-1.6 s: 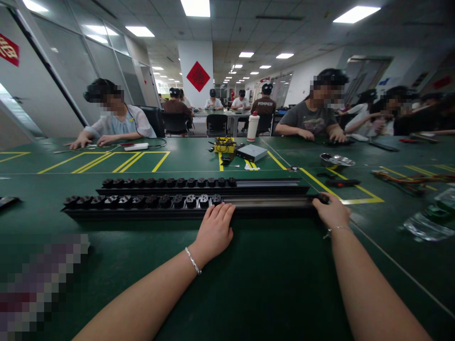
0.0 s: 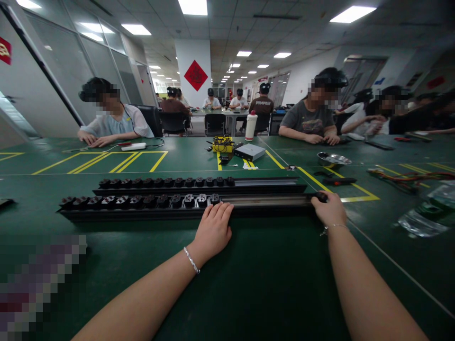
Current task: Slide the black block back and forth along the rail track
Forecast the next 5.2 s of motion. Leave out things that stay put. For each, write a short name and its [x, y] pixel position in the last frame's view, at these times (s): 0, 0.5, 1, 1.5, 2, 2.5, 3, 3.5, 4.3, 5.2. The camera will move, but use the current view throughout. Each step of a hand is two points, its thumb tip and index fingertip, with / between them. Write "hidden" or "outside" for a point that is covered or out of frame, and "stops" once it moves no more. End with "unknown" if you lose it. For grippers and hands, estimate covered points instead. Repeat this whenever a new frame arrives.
black slider block: [321, 197] [322, 197] [323, 197] [325, 197] [326, 197] [328, 197] [328, 198] [330, 198] [332, 198] [339, 200]
right hand: [313, 198]/[317, 193] [313, 198]/[317, 194] [315, 198]/[319, 195] [316, 198]/[321, 195] [318, 198]/[324, 194] [319, 198]/[325, 194] [319, 198]/[327, 194] [320, 198]/[326, 195] [320, 198]/[332, 194] [328, 200]/[335, 197]

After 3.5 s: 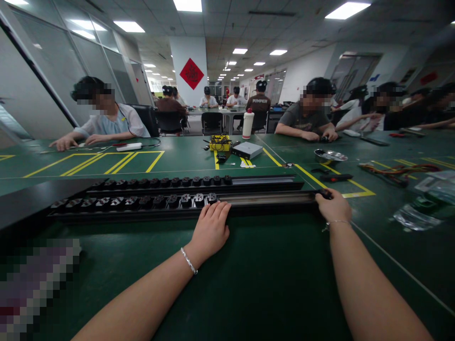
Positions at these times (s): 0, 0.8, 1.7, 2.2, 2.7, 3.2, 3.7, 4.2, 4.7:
black slider block: [326, 194] [328, 194] [335, 196] [336, 196] [336, 196] [337, 196] [343, 197] [359, 203] [371, 220]
right hand: [317, 195]/[323, 191] [317, 194]/[328, 191] [325, 196]/[332, 194] [326, 196]/[333, 194] [326, 196]/[333, 196] [326, 194]/[334, 195] [333, 196]/[339, 195] [347, 200]/[355, 202] [360, 217]/[371, 220]

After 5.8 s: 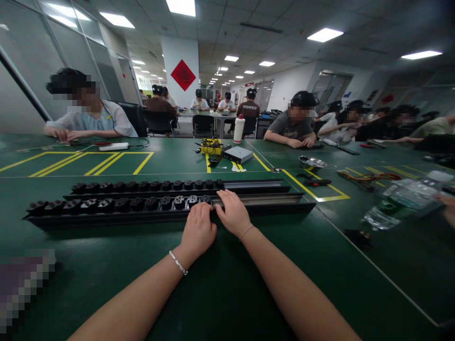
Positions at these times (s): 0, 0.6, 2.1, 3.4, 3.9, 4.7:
black slider block: [205, 199] [208, 200] [212, 201] stops
left hand: [208, 222]/[213, 211] [203, 220]/[209, 217] [215, 227]/[215, 216] [209, 224]/[209, 207] stops
right hand: [217, 205]/[217, 193] [206, 203]/[205, 195] [209, 203]/[211, 195] [212, 203]/[216, 194] stops

